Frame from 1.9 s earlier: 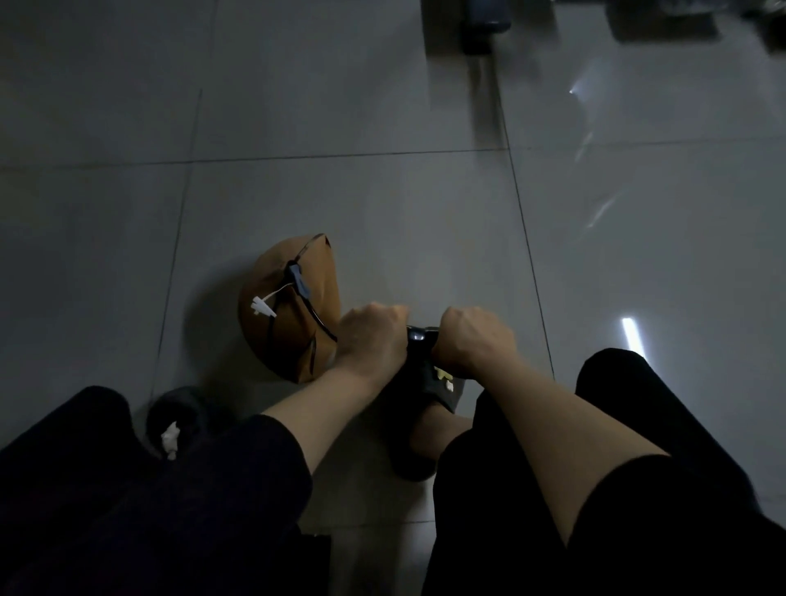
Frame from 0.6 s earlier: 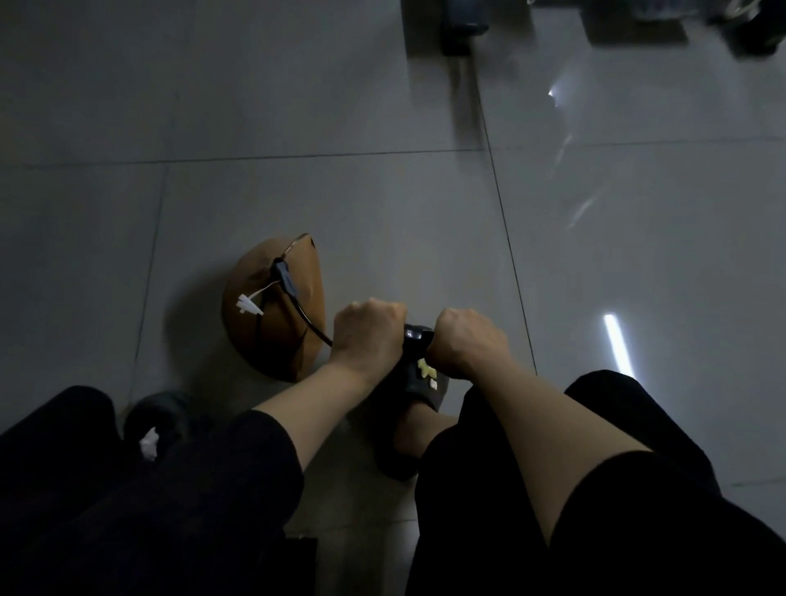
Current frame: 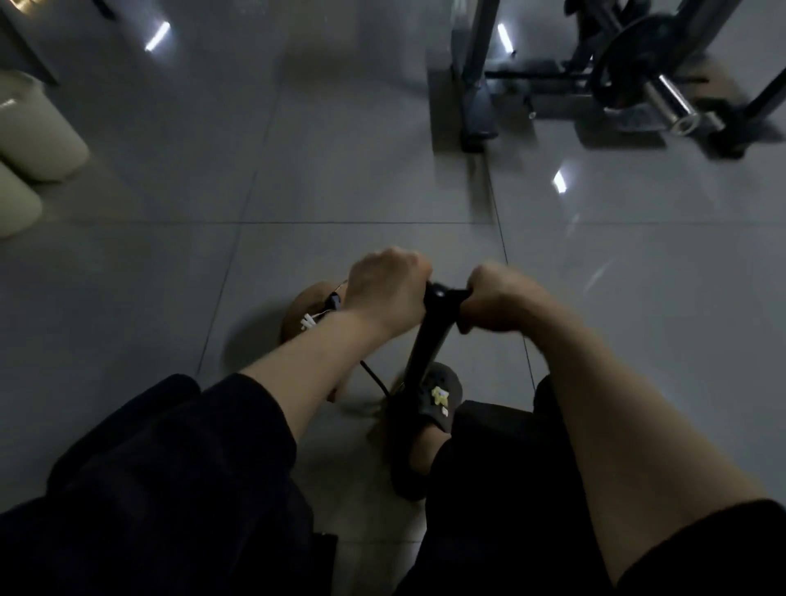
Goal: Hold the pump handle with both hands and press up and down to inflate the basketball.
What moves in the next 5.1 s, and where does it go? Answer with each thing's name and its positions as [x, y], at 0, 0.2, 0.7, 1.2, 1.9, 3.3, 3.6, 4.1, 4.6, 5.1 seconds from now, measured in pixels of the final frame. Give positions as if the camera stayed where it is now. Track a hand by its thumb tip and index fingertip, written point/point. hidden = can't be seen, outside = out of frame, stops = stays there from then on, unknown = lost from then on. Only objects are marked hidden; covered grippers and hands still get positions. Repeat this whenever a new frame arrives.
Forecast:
black floor air pump: [432, 329] [421, 341] [410, 359] [438, 319] [414, 365] [431, 329] [428, 351] [434, 370] [451, 336] [396, 373]
left hand: [418, 283]/[415, 281] [404, 300]/[405, 299] [391, 340]/[393, 345] [421, 278]/[419, 277] [394, 346]/[393, 346] [428, 295]/[412, 287] [417, 338]/[409, 332] [424, 353]/[418, 350] [447, 298]/[430, 314] [392, 329]/[383, 359]
right hand: [460, 327]/[472, 316] [451, 328]/[460, 324] [421, 354]/[435, 354] [462, 305]/[475, 300] [425, 366]/[436, 363] [456, 312]/[459, 294] [443, 348]/[454, 343] [444, 372]/[450, 368] [439, 309]/[453, 333] [397, 329]/[412, 357]

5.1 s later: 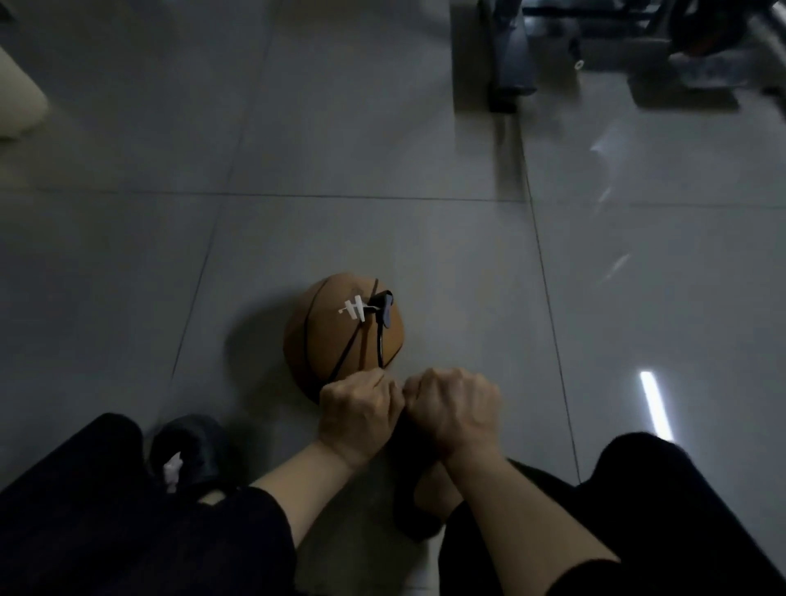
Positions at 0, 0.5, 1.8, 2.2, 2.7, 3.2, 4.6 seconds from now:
black floor air pump: [404, 424] [481, 414] [481, 409] [483, 429] [491, 385] [438, 419] [468, 420]
left hand: [399, 367]/[386, 401] [471, 349]/[444, 385] [469, 350]/[447, 387] [471, 380]/[456, 412] [483, 295]/[463, 340] [431, 354]/[423, 383] [457, 344]/[439, 366]
right hand: [406, 361]/[425, 397] [480, 347]/[519, 393] [494, 380]/[511, 398] [486, 405]/[491, 420] [506, 335]/[522, 362] [458, 388]/[462, 408] [485, 377]/[500, 399]

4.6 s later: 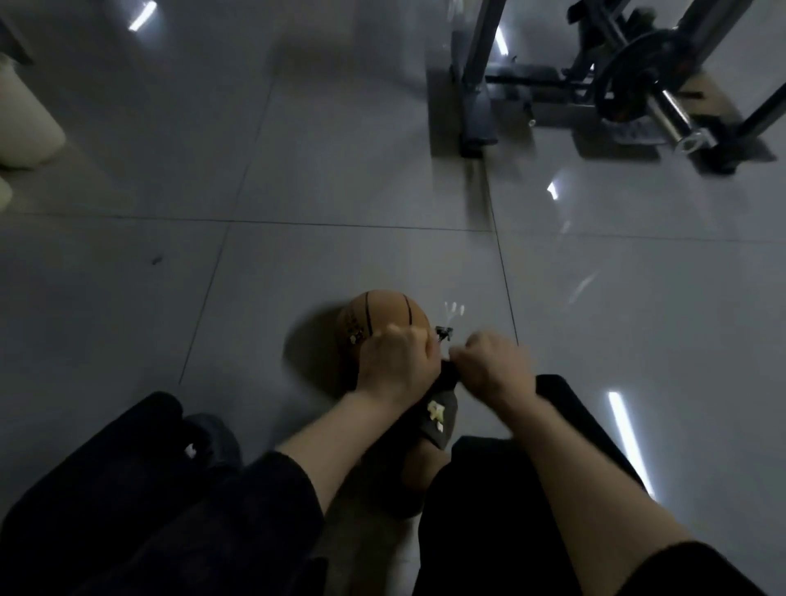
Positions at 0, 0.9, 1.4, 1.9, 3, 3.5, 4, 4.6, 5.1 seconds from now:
black floor air pump: [443, 379] [404, 397] [446, 347] [413, 396] [412, 403] [447, 362] [407, 381] [431, 382] [435, 384]
left hand: [434, 321]/[422, 341] [394, 348]/[390, 378] [434, 272]/[416, 301] [401, 350]/[397, 379] [399, 355]/[394, 379] [456, 337]/[438, 316] [405, 369]/[394, 371] [405, 362]/[419, 332] [413, 366]/[415, 379]
right hand: [455, 350]/[466, 366] [418, 361]/[425, 380] [466, 300]/[482, 325] [427, 360]/[432, 380] [417, 372]/[429, 386] [467, 343]/[482, 357] [409, 377]/[429, 382] [440, 380]/[432, 355] [435, 379]/[440, 378]

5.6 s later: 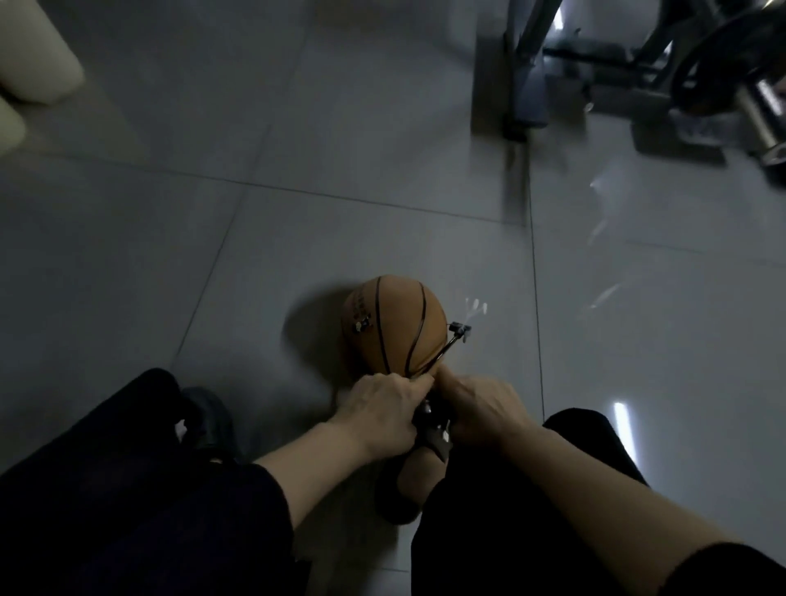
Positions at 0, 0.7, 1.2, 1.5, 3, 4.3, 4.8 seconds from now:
black floor air pump: [431, 409] [414, 415] [418, 400] [421, 426] [421, 397] [447, 416] [483, 384]
left hand: [421, 411]/[429, 388] [396, 351]/[402, 372] [412, 334]/[402, 352] [409, 347]/[411, 381] [403, 363]/[413, 371] [433, 378]/[430, 395] [456, 308]/[456, 335]
right hand: [437, 413]/[434, 378] [408, 367]/[426, 344] [411, 351]/[438, 346] [419, 359]/[450, 395] [427, 362]/[442, 387] [454, 388]/[459, 416] [485, 336]/[494, 351]

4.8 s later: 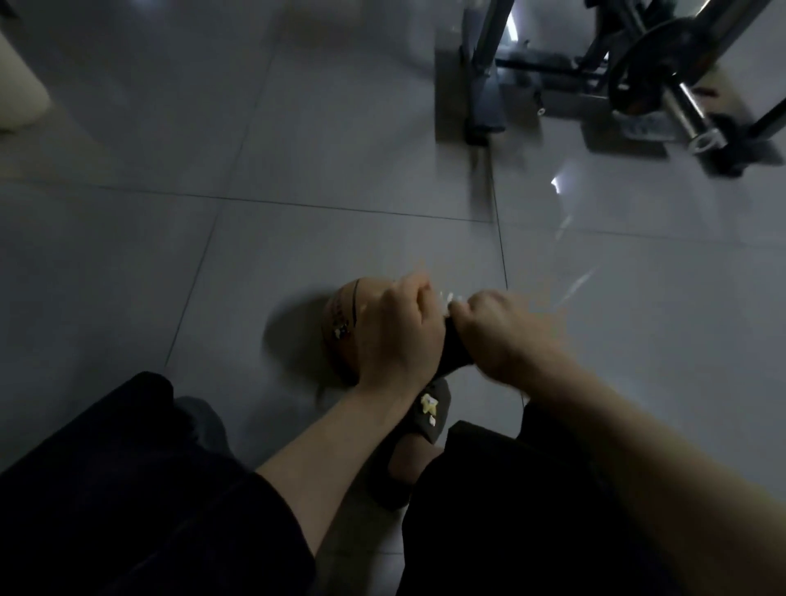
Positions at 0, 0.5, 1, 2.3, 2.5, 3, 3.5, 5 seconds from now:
black floor air pump: [451, 350] [397, 383] [454, 344] [436, 345] [408, 376] [447, 379] [456, 346] [429, 370]
left hand: [420, 284]/[423, 309] [379, 341]/[381, 363] [433, 265]/[433, 297] [407, 275]/[407, 299] [386, 327]/[389, 349] [429, 341]/[430, 354] [431, 272]/[429, 297] [409, 324]/[409, 346]
right hand: [450, 310]/[460, 323] [408, 349]/[417, 376] [461, 294]/[482, 316] [446, 295]/[462, 311] [422, 351]/[433, 369] [448, 372]/[451, 374] [456, 297]/[477, 325] [440, 350]/[450, 363]

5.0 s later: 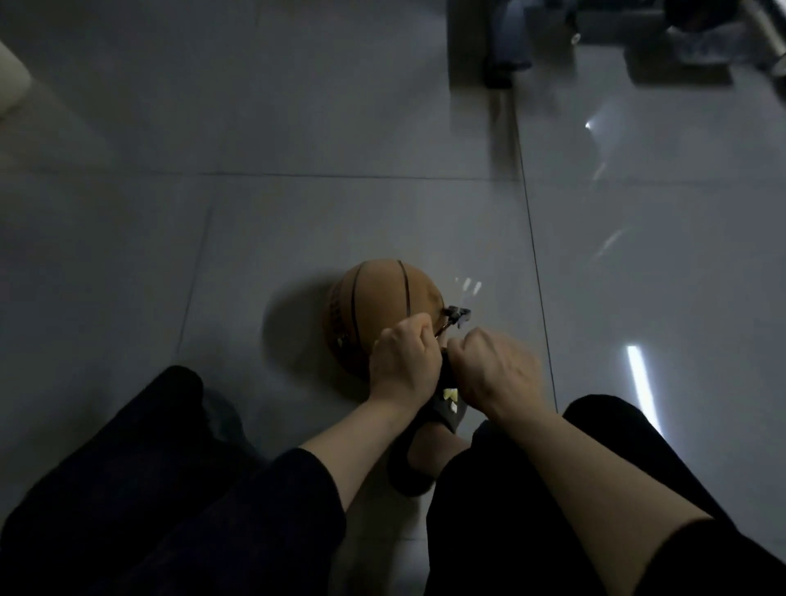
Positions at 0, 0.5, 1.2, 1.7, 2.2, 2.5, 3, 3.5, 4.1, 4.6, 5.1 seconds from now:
black floor air pump: [446, 372] [463, 389] [415, 384] [401, 390] [445, 385] [425, 386] [453, 398] [421, 379] [456, 399] [440, 385] [393, 388]
left hand: [420, 322]/[421, 349] [436, 336]/[437, 364] [385, 332]/[389, 359] [380, 341]/[381, 373] [413, 321]/[415, 358] [399, 334]/[405, 363] [422, 337]/[424, 375] [394, 325]/[398, 356] [451, 342]/[443, 377] [422, 325]/[420, 365] [377, 335]/[378, 373]
right hand: [458, 345]/[470, 361] [466, 379]/[471, 380] [432, 342]/[442, 372] [413, 354]/[424, 379] [459, 345]/[465, 358] [441, 349]/[448, 369] [466, 357]/[477, 384] [444, 340]/[454, 364] [455, 380]/[473, 397] [454, 354]/[468, 376] [409, 354]/[420, 380]

